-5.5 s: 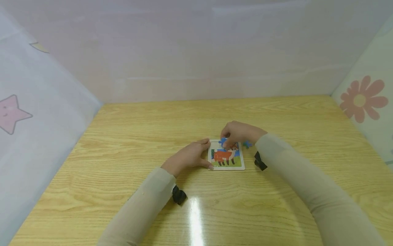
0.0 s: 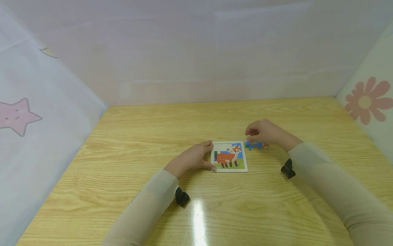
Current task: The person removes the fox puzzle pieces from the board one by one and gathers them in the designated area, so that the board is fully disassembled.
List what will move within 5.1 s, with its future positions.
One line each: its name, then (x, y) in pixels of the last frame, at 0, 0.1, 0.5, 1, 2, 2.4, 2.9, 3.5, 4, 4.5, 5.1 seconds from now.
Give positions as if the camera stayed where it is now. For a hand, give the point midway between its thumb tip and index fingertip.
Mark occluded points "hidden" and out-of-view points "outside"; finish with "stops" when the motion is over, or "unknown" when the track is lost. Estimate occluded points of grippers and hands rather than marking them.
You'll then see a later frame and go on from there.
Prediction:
right hand: (242, 139) (240, 140) (235, 144) (230, 148) (228, 150) (229, 150) (229, 150) (228, 149) (228, 148) (227, 149) (226, 145)

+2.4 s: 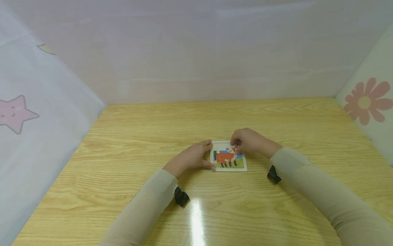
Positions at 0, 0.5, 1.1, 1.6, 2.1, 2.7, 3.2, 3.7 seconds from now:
fox face corner puzzle piece: (236, 147) (236, 147) (236, 146) (236, 145) (235, 145) (236, 144) (238, 142) (246, 141)
right hand: (228, 149) (228, 149) (228, 149) (227, 147) (227, 148) (226, 144) (230, 139) (236, 135)

